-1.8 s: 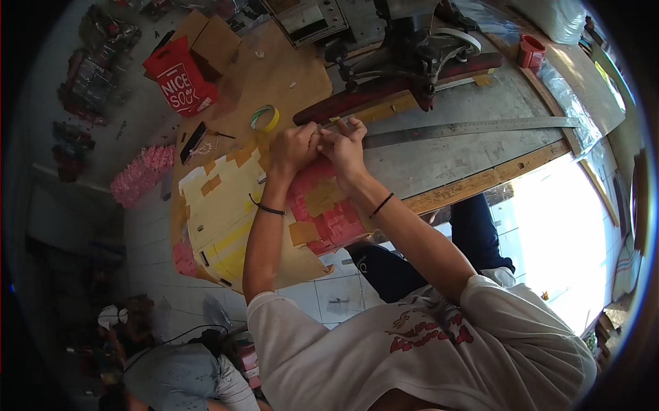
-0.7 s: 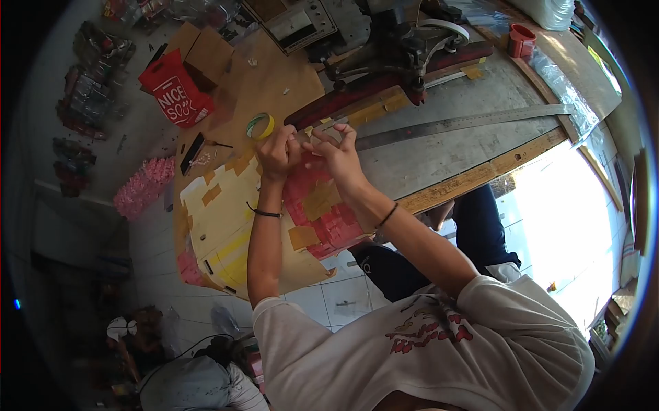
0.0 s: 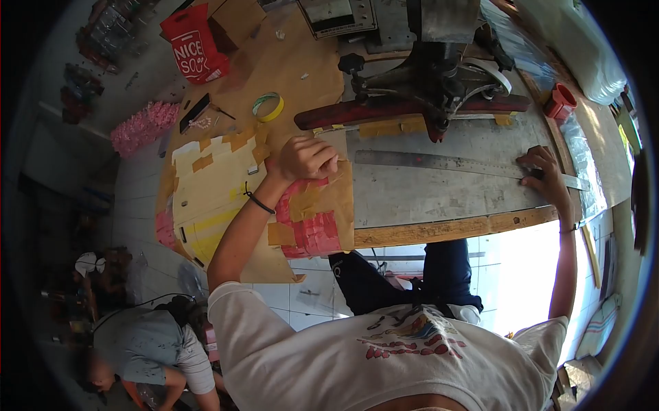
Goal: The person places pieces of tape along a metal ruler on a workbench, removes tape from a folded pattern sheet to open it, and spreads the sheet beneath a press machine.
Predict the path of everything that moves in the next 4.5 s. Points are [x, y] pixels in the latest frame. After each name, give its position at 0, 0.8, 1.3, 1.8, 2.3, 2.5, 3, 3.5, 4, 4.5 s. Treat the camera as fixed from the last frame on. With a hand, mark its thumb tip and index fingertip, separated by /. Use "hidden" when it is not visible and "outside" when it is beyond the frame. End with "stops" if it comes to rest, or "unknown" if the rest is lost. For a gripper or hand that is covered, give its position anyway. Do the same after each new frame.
long metal ruler: [468, 165] [457, 130] [426, 129] [423, 126] [440, 131] [439, 130] [438, 129] [439, 128] [446, 123] [450, 122]
left hand: [333, 154]/[326, 156] [358, 146]/[356, 133] [356, 155]/[350, 138] [354, 155]/[349, 139] [353, 159]/[349, 138] [353, 159]/[349, 139] [351, 159]/[350, 138] [351, 157]/[352, 135] [353, 153]/[355, 135] [355, 150]/[355, 136]
right hand: [519, 186]/[523, 163] [519, 143]/[522, 126] [517, 134]/[518, 118] [523, 130]/[525, 124] [553, 137]/[553, 129] [543, 133]/[543, 129] [538, 127]/[537, 118] [549, 133]/[550, 122] [523, 129]/[524, 119] [523, 129]/[524, 118]

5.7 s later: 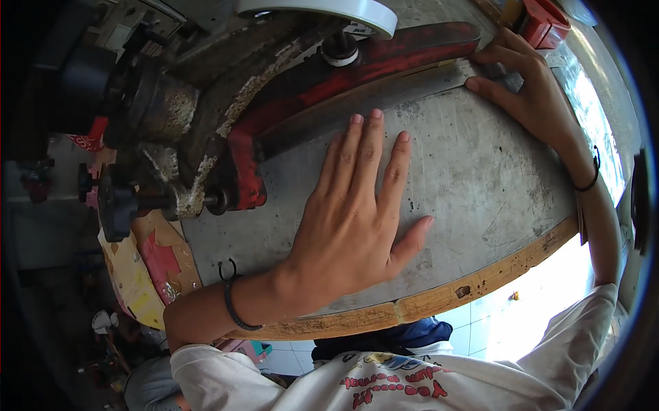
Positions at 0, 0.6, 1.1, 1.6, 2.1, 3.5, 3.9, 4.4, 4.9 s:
long metal ruler: [345, 110] [353, 106] [356, 108] [354, 105] [328, 114] [342, 97] stops
yellow tape roll: [127, 179] [127, 179] [127, 179] [127, 179] [127, 179] [66, 333] outside outside outside
left hand: [419, 219]/[399, 137] [420, 217]/[395, 138] [418, 217]/[400, 133] [419, 217]/[397, 134] [424, 215]/[388, 134] [97, 345]/[91, 345] outside outside outside/[240, 402]

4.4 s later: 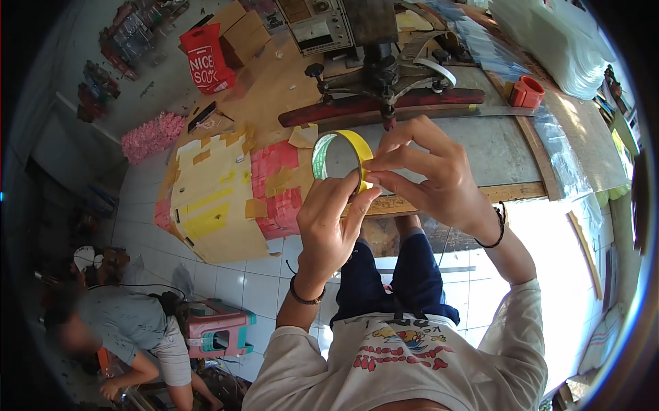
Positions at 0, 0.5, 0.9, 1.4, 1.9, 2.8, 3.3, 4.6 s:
yellow tape roll: [342, 161] [357, 195] [360, 209] [364, 224] [385, 271] [366, 277] [354, 280] [248, 118]
small piece of yellow tape: hidden hidden [377, 195] hidden hidden hidden [474, 286] [428, 255]
left hand: [376, 193]/[363, 172] [371, 205]/[369, 193] [370, 211]/[374, 212] [385, 237]/[376, 239] [405, 272]/[394, 276] [397, 308]/[391, 312] [366, 274]/[350, 286] [250, 125]/[244, 121]
right hand: [379, 181]/[375, 165] [381, 195]/[382, 184] [394, 187]/[392, 173] [388, 230]/[389, 221] [407, 273]/[406, 270] [401, 314]/[399, 312] [477, 292]/[473, 286] [423, 261]/[428, 255]

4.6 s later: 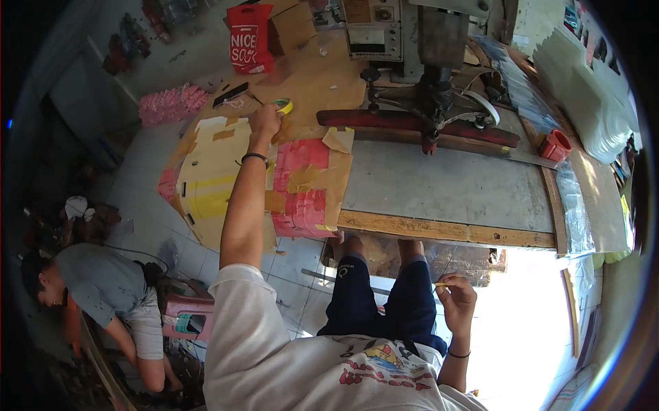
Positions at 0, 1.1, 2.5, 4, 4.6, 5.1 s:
yellow tape roll: [281, 107] [378, 101] stops
small piece of yellow tape: [442, 285] [525, 148] [533, 141] [534, 140] [532, 141] [538, 150]
left hand: [282, 114]/[277, 109] [469, 210]/[473, 174] [474, 189]/[463, 152] stops
right hand: [435, 289]/[441, 284] [525, 168]/[527, 142] [528, 163]/[534, 138] [526, 165]/[535, 137] [527, 164]/[533, 137] [538, 157]/[539, 148]

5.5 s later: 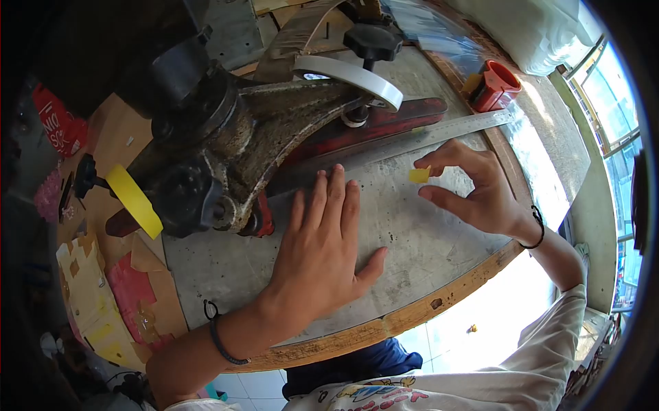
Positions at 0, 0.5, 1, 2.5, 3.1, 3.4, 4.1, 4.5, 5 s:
small piece of yellow tape: [419, 175] [390, 201] [387, 215] [387, 212] [391, 225] [391, 224] [390, 224] [386, 206] [360, 159]
left hand: [373, 251]/[348, 186] [375, 252]/[348, 185] [374, 254]/[350, 185] [370, 250]/[381, 212] [369, 250]/[379, 211] [370, 250]/[380, 210] [369, 251]/[377, 201] [370, 253]/[357, 192] [368, 252]/[353, 196]
right hand: [424, 196]/[416, 165] [394, 214]/[383, 186] [399, 226]/[395, 214] [403, 242]/[401, 221] [413, 274]/[411, 239] [408, 246]/[412, 228] [413, 231]/[414, 227] [408, 217]/[410, 211] [381, 185]/[378, 170]

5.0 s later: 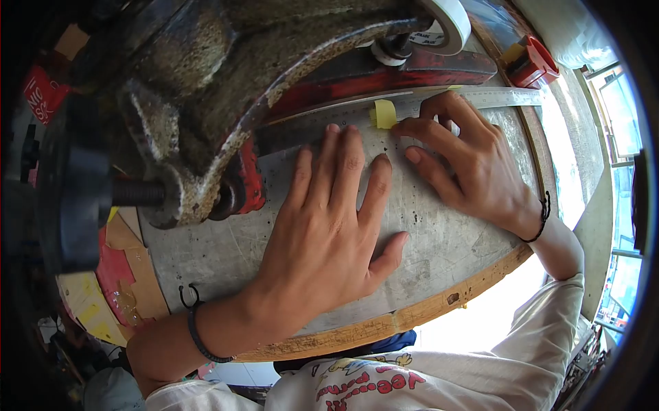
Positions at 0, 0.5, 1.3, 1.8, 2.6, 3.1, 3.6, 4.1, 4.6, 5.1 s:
small piece of yellow tape: [385, 114] [382, 109] [372, 100] [375, 101] [378, 100] [377, 103] stops
right hand: [410, 151]/[409, 131] [406, 141]/[409, 128] [400, 127]/[401, 116] [403, 127]/[403, 116] [404, 130]/[404, 113] [406, 136]/[402, 118] [408, 132]/[399, 113] [409, 130]/[396, 110] stops

